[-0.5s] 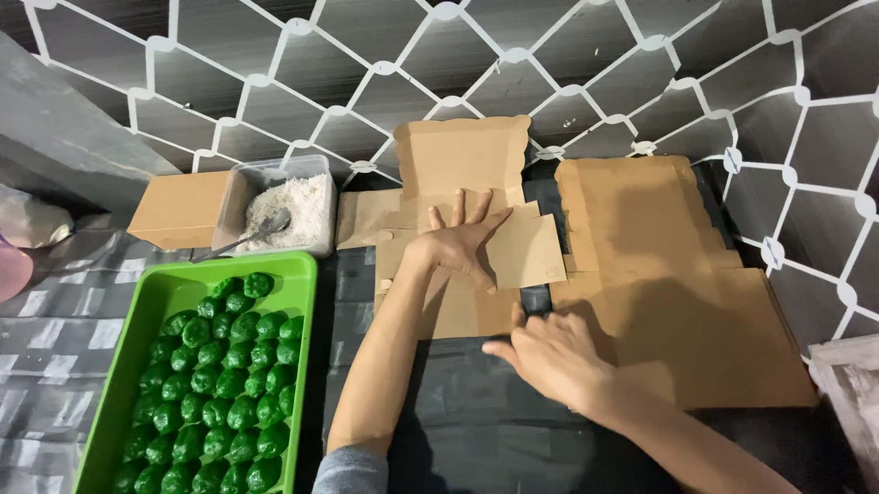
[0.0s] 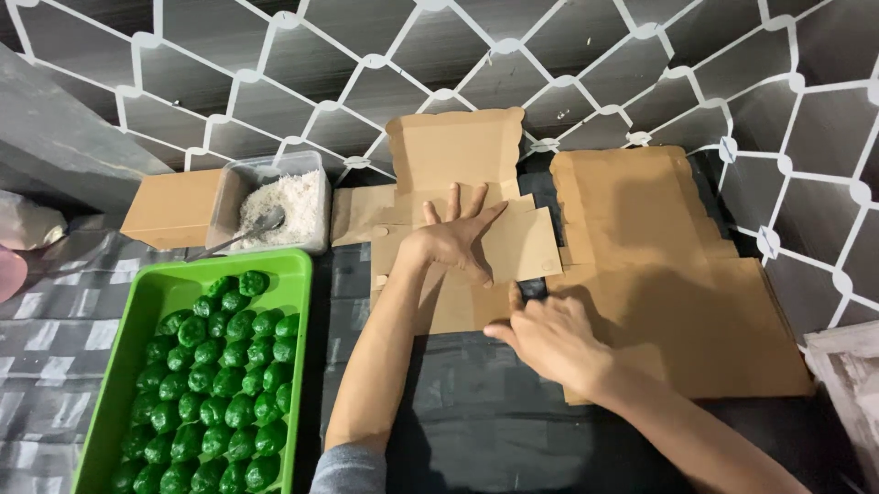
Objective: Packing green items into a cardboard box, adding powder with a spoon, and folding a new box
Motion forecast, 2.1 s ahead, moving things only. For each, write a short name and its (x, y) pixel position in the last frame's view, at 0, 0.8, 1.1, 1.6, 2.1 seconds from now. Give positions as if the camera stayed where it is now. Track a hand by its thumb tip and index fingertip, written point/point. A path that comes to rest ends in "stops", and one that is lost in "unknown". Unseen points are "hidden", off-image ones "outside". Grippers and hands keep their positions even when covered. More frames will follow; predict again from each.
right hand: (496, 328)/(519, 290) (487, 342)/(519, 331) (490, 335)/(519, 303) (492, 352)/(517, 316) (492, 335)/(519, 301)

